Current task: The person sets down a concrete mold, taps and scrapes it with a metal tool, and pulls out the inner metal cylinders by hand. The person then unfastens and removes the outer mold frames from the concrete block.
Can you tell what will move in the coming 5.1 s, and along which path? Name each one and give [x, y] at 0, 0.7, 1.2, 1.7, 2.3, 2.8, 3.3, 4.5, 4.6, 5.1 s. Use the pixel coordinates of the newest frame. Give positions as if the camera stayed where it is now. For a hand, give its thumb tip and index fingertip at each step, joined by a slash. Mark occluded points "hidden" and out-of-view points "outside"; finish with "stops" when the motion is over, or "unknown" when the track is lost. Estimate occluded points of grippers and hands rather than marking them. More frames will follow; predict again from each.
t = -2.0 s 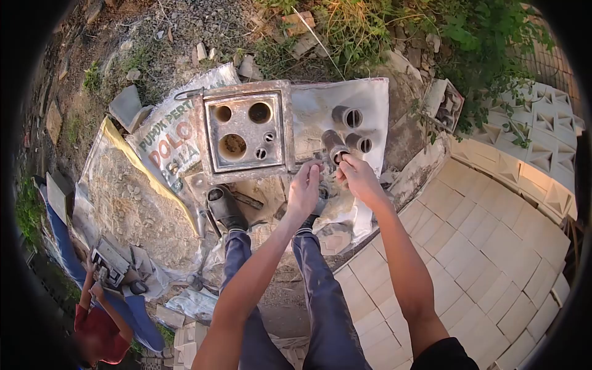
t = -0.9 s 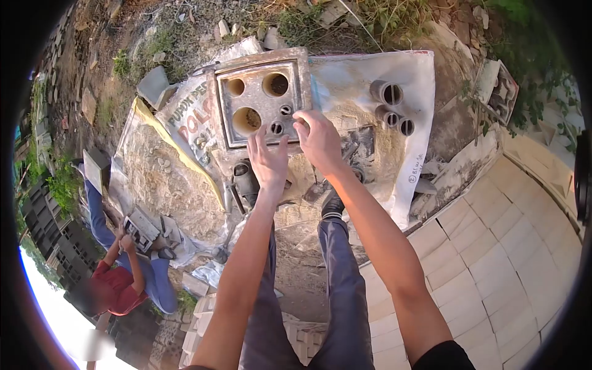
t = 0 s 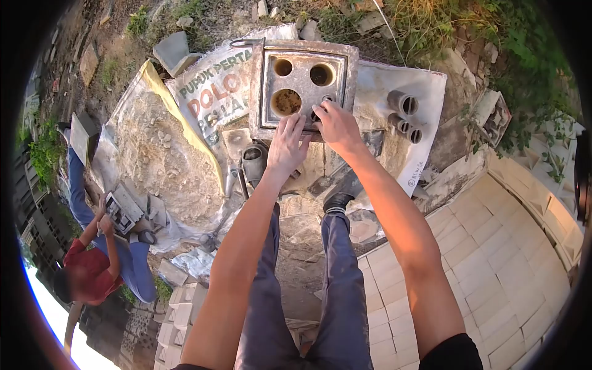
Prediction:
small metal cylinder: [315, 117] [316, 115] [316, 116] [318, 115] [349, 162] [427, 137] [414, 118] stops
left hand: [308, 138]/[303, 115] [302, 140]/[303, 121] [300, 139]/[299, 120] [297, 139]/[301, 124] [336, 171]/[335, 162] [420, 140]/[413, 135] [399, 131]/[414, 120] unknown
right hand: [321, 121]/[315, 110] [309, 122]/[325, 116] [303, 120]/[327, 118] [306, 119]/[329, 118] [358, 174]/[365, 196] [430, 141]/[428, 150] [415, 122]/[419, 118] [330, 103]/[329, 99] [330, 106]/[328, 100] [328, 108]/[332, 107]

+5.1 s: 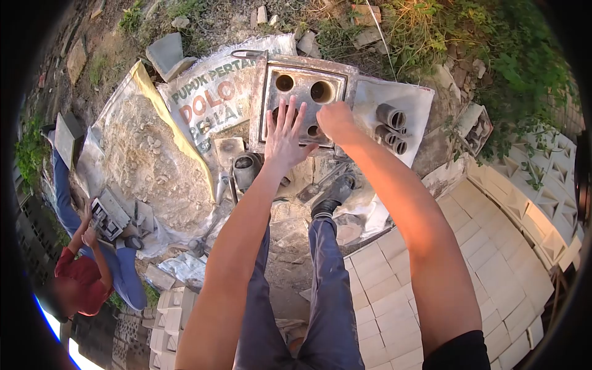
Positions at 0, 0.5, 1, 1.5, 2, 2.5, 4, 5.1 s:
thinnest metal cylinder: [323, 117] [322, 116] [325, 120] [335, 136] [376, 190] [422, 139] hidden hidden
left hand: [317, 144]/[303, 101] [315, 137]/[311, 96] [316, 136]/[312, 95] [315, 137]/[311, 95] [368, 177]/[361, 175] [396, 164]/[393, 164] [316, 146]/[314, 148] [245, 60]/[245, 45]
right hand: [326, 125]/[329, 124] [327, 120]/[328, 121] [330, 126]/[330, 127] [340, 147]/[345, 141] [382, 183]/[380, 203] [393, 159]/[387, 162] [338, 165]/[343, 155] [247, 81]/[280, 54]

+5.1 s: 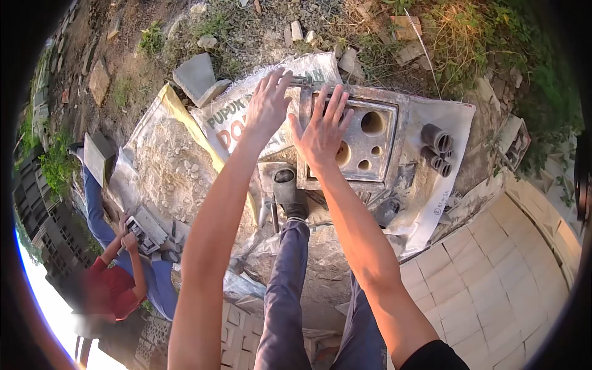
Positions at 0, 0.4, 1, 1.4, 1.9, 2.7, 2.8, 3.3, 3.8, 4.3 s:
left hand: [287, 91]/[286, 73] [286, 83]/[280, 83] [282, 80]/[285, 86] [278, 76]/[276, 82] [280, 75]/[284, 85] [283, 56]/[282, 66] [282, 53]/[288, 61] [301, 58]/[283, 67] [301, 126]/[297, 122] [309, 120]/[299, 116]

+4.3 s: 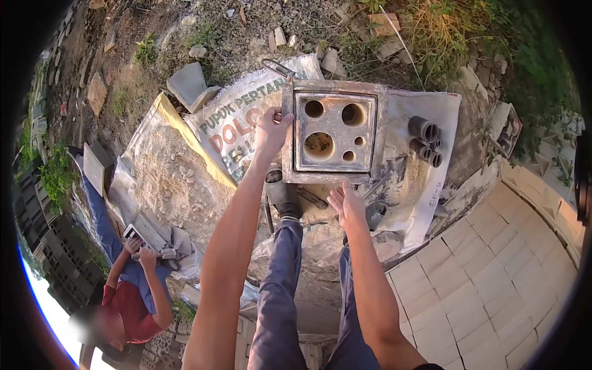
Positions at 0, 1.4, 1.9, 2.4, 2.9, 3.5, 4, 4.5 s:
L-shaped metal mold frame: [288, 177] [261, 211] [335, 242] [391, 241] [388, 245] [406, 214] stops
left hand: [292, 115]/[283, 113] [238, 167]/[236, 166] [308, 207]/[307, 209] [377, 213]/[376, 214] [391, 213]/[386, 211] [440, 202]/[437, 192] [405, 228]/[402, 219] [349, 209]/[346, 204]
right hand: [343, 179]/[339, 189] [311, 192]/[313, 194] [372, 219]/[373, 213] [416, 226]/[418, 219] [416, 241]/[414, 239] [419, 230]/[413, 227] [410, 238]/[405, 236] [387, 221]/[380, 219]

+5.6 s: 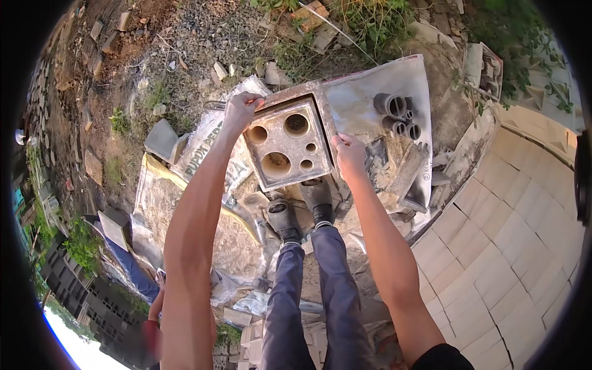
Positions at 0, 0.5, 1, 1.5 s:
L-shaped metal mold frame: [314, 87] [355, 36] [453, 147] [459, 157]
left hand: [262, 100]/[260, 98] [282, 44]/[278, 41] [428, 163]/[422, 142] [443, 176]/[440, 163]
right hand: [333, 137]/[335, 133] [372, 101]/[370, 98] [443, 197]/[445, 193] [462, 189]/[465, 187]

